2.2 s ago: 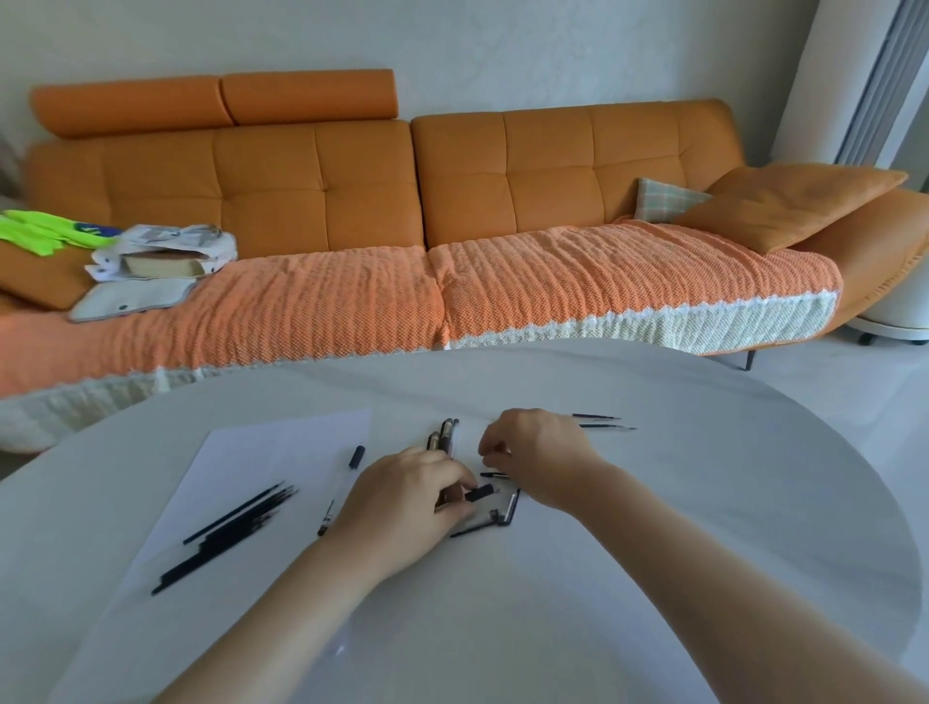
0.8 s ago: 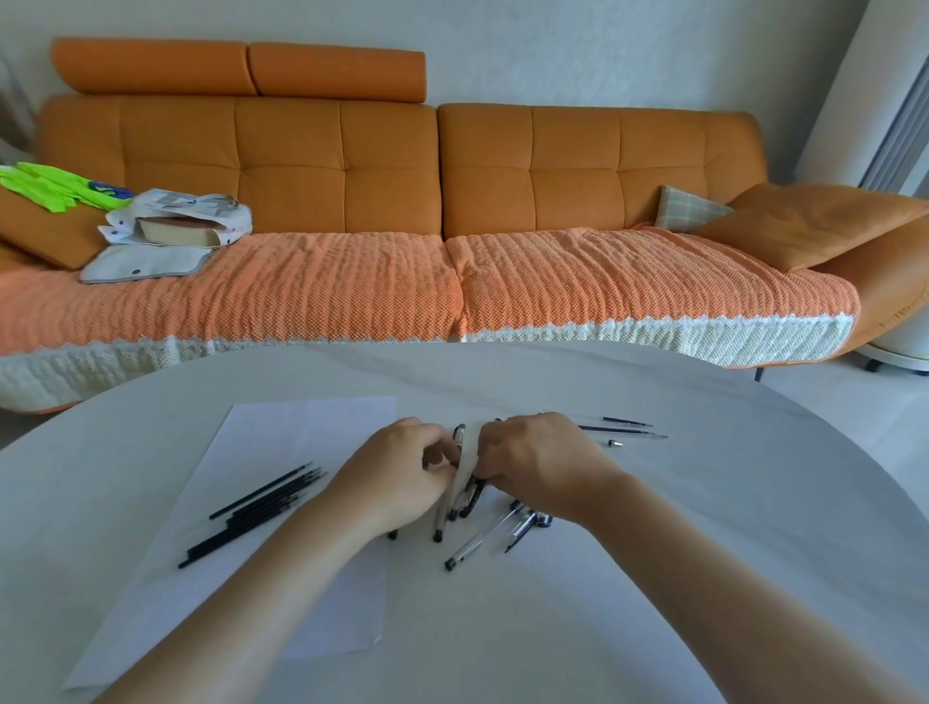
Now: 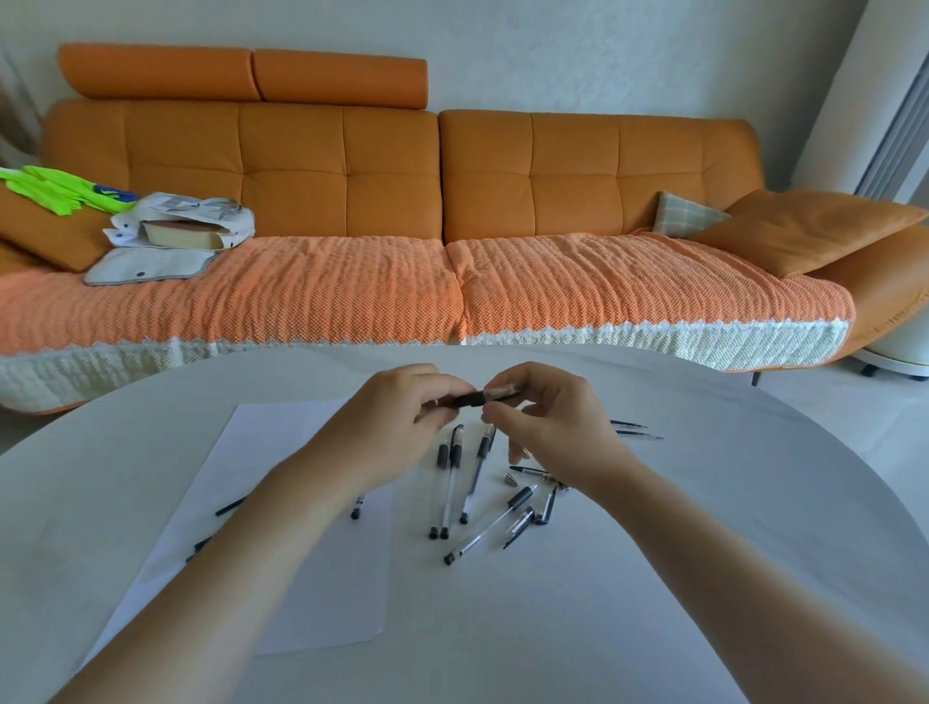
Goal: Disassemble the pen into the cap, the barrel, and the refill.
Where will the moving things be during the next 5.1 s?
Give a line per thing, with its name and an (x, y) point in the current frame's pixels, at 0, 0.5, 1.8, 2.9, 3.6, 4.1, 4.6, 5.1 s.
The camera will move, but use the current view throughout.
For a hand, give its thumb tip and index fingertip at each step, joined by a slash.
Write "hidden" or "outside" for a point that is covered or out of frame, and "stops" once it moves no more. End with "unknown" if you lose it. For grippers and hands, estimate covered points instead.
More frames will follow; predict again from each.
clear pen barrel with black grip: (453, 401) (452, 437) hidden (453, 456) (480, 455) (487, 453) (486, 448) (477, 444)
clear pen cap with black clip: (502, 393) (498, 436) hidden hidden (512, 451) (516, 449) (516, 445) (544, 439)
left hand: (455, 406)/(482, 392) (476, 437)/(466, 437) (456, 421)/(466, 439) (464, 456)/(469, 451) (483, 447)/(461, 470) (483, 439)/(467, 475) (485, 439)/(465, 466) (477, 432)/(482, 437)
right hand: (490, 408)/(490, 401) (478, 436)/(477, 453) (466, 424)/(503, 453) (494, 449)/(479, 453) (491, 457)/(496, 451) (498, 456)/(498, 448) (499, 441)/(492, 441) (528, 432)/(524, 443)

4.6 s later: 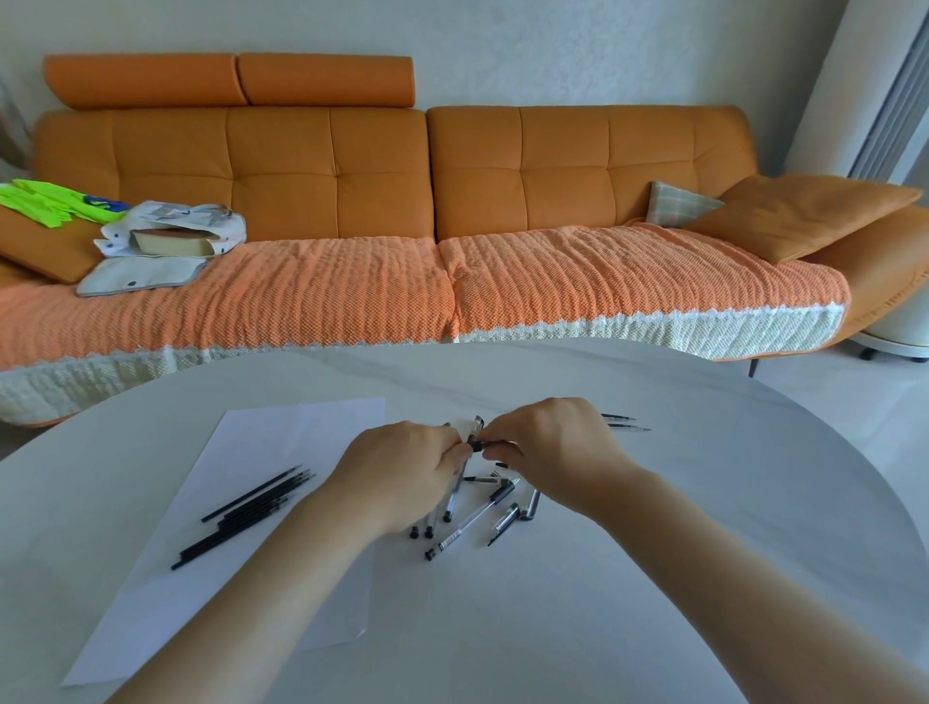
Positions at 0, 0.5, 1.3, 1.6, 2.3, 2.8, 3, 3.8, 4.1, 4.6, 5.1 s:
clear pen barrel with black grip: (469, 447) (461, 442) (542, 415) (567, 406) (556, 421) (528, 434) (516, 439) (467, 462) (480, 487) stops
clear pen barrel with black grip: (456, 486) (456, 486) (456, 486) (456, 486) (456, 486) (456, 486) (456, 486) (456, 486) (456, 486) (460, 475) (434, 448)
clear pen barrel with black grip: (363, 485) (363, 485) (363, 485) (363, 485) (363, 485) (363, 485) (363, 485) (363, 485) (368, 491) (411, 498) (404, 493)
thin black ink refill: hidden (488, 441) (587, 414) (595, 413) (584, 424) (617, 433) (630, 437) stops
clear pen cap with black clip: (499, 443) (526, 436) hidden hidden hidden hidden hidden hidden hidden hidden hidden
left hand: (466, 437)/(448, 466) (459, 431)/(465, 436) (566, 419)/(558, 410) (566, 403)/(575, 399) (576, 425)/(577, 422) (474, 411)/(495, 400) (422, 435)/(449, 420) (353, 432)/(394, 430) (383, 456)/(397, 442) (412, 465)/(437, 453) (403, 423)/(434, 419)
right hand: (481, 439)/(476, 439) (510, 429)/(507, 440) (633, 407)/(619, 411) (645, 412)/(638, 417) (632, 422)/(627, 431) (549, 435)/(553, 435) (511, 450)/(510, 447) (480, 453)/(472, 452) (519, 443)/(484, 462) (465, 445)/(445, 453) (451, 433)/(441, 432)

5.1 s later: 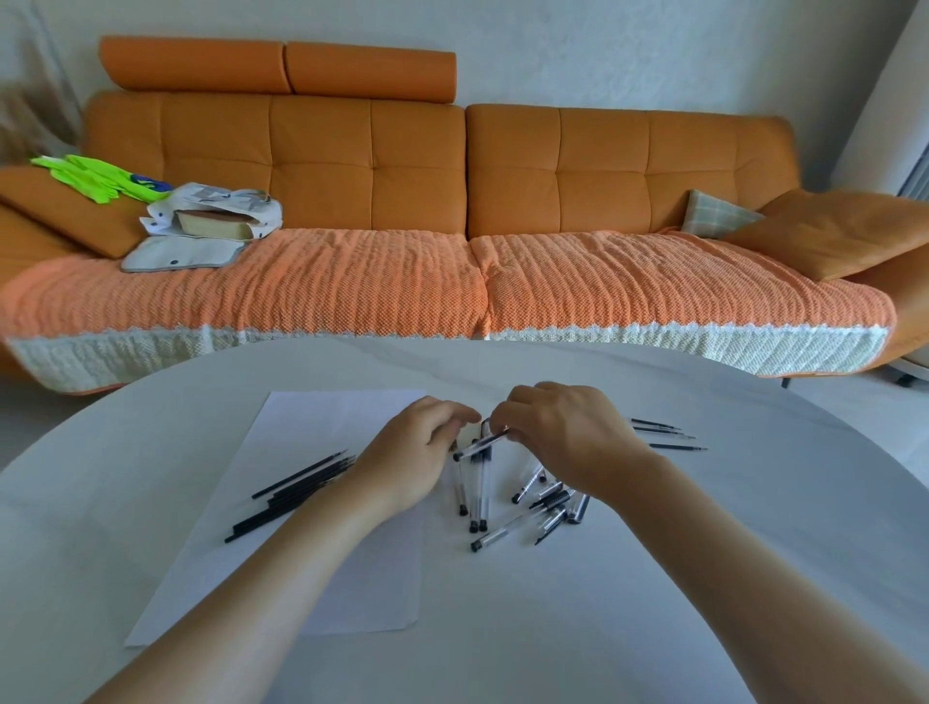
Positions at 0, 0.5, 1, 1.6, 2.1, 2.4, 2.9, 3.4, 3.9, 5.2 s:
clear pen barrel with black grip: (485, 443) (476, 420) (489, 428) (486, 438) (494, 454) (501, 451) (502, 450) (495, 450) (467, 446) (591, 422)
thin black ink refill: hidden hidden hidden hidden hidden hidden hidden hidden (526, 442) (638, 427)
clear pen cap with black clip: (507, 427) (501, 424) (514, 432) (530, 441) (538, 443) (535, 448) (531, 451) (551, 446) (569, 441) hidden
left hand: (454, 415)/(484, 414) (450, 410)/(466, 409) (490, 432)/(487, 426) (489, 444)/(491, 442) (508, 456)/(504, 440) (503, 443)/(492, 450) (508, 444)/(501, 446) (511, 444)/(500, 450) (481, 445)/(463, 442) (612, 425)/(609, 419)
right hand: (501, 429)/(490, 427) (498, 425)/(498, 432) (497, 428)/(496, 433) (518, 431)/(518, 444) (516, 454)/(523, 434) (521, 442)/(520, 441) (513, 443)/(506, 434) (524, 443)/(531, 432) (560, 430)/(552, 435) (687, 431)/(671, 435)

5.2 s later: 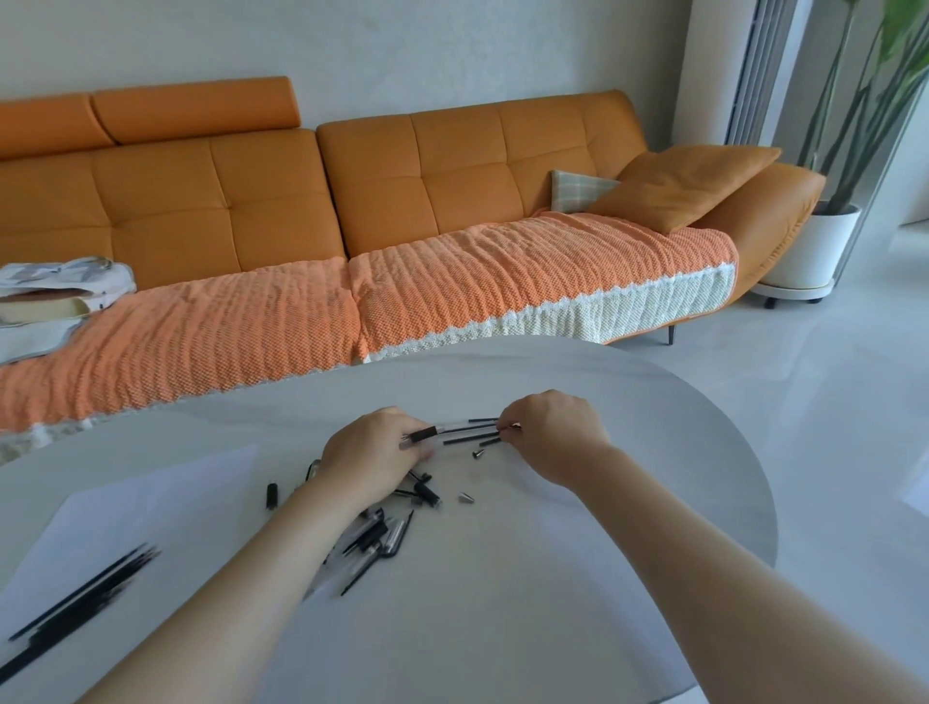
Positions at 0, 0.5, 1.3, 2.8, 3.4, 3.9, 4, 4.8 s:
clear pen barrel with black grip: (414, 438) (338, 470) (335, 484) hidden hidden hidden hidden hidden
thin black ink refill: (472, 428) (467, 417) (459, 397) hidden hidden hidden hidden hidden
bunch of used ink refills: hidden hidden hidden (477, 446) (457, 447) (469, 460) stops
left hand: (435, 435)/(437, 429) (336, 469)/(357, 458) (349, 472)/(335, 450) (454, 423)/(464, 430) (431, 437)/(461, 421) (471, 512)/(453, 416) (453, 485)/(438, 412) (277, 508)/(297, 489)
right hand: (511, 421)/(503, 428) (425, 436)/(425, 451) (423, 451)/(421, 448) (509, 417)/(473, 434) (475, 454)/(466, 440) (485, 435)/(492, 461) (489, 433)/(498, 456) (330, 476)/(314, 486)

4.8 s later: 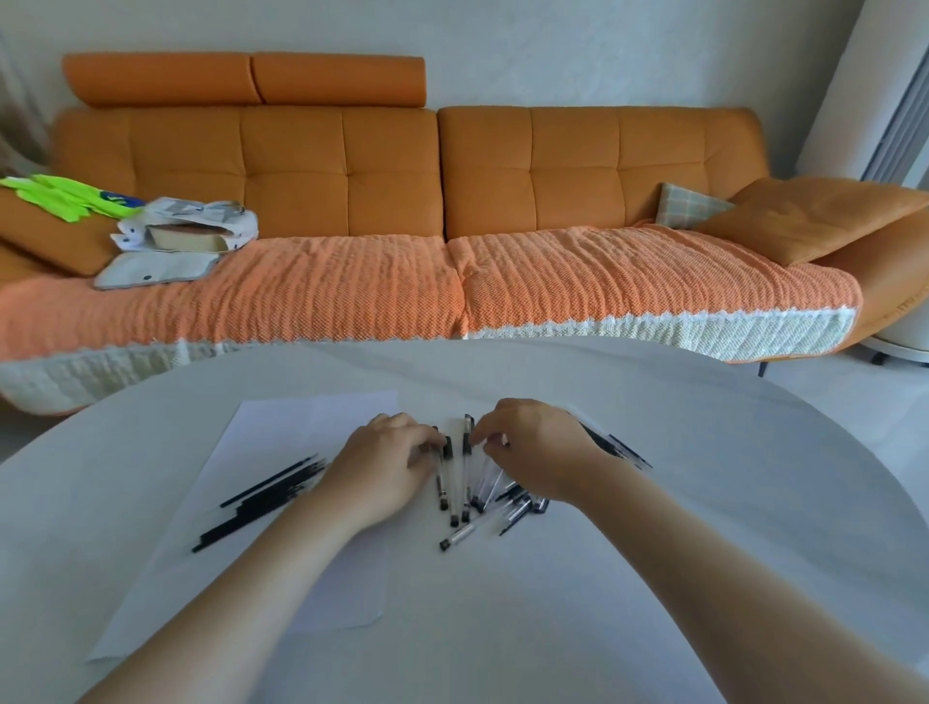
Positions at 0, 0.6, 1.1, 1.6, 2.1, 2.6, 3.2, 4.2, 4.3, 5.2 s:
clear pen barrel with black grip: (467, 470) (447, 472) (442, 408) (479, 395) (461, 388) (444, 412) (454, 424) (451, 446) (461, 468) (488, 467)
clear pen barrel with black grip: (440, 479) (424, 475) (390, 486) stops
clear pen cap with black clip: (467, 433) hidden hidden (494, 395) (513, 388) (480, 407) hidden (568, 411) (569, 415) (582, 409)
left hand: (434, 449)/(448, 436) (421, 438)/(434, 438) (423, 407)/(446, 402) (479, 398)/(473, 393) (464, 387)/(468, 381) (438, 401)/(437, 418) (474, 429)/(461, 421) (469, 427)/(464, 441) (478, 434)/(471, 431) (510, 399)/(513, 400)
right hand: (488, 430)/(468, 436) (472, 448)/(461, 449) (480, 406)/(475, 416) (491, 396)/(482, 393) (488, 381)/(491, 399) (461, 402)/(460, 403) (475, 416)/(488, 406) (557, 408)/(559, 431) stops

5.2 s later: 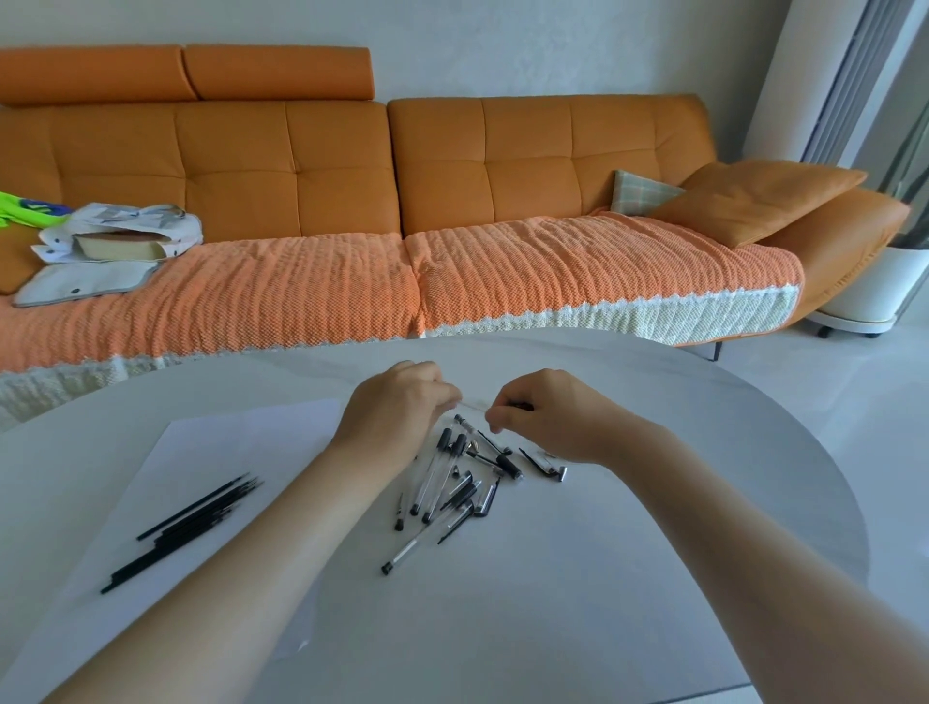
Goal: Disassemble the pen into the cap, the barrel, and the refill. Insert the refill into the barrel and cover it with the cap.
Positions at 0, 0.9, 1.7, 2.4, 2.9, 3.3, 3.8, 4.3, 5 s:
clear pen barrel with black grip: (430, 472) (430, 472) (388, 461) (346, 449) (290, 416) (205, 426) (175, 465) (183, 458) (179, 480)
thin black ink refill: hidden hidden hidden hidden hidden hidden (155, 568) (180, 556) (185, 562)
left hand: (449, 400)/(452, 401) (438, 432)/(432, 445) (427, 478)/(401, 496) (344, 452)/(300, 458) (252, 435)/(289, 424) (190, 425)/(194, 452) (160, 471)/(177, 482) (193, 459)/(186, 471) (179, 491)/(178, 504)
right hand: (488, 409)/(498, 433) (514, 433)/(510, 413) (459, 452)/(447, 441) (408, 462)/(395, 448) (368, 465)/(353, 450) (260, 476)/(250, 474) (182, 535)/(194, 534) (218, 518)/(246, 518) (209, 527)/(223, 521)

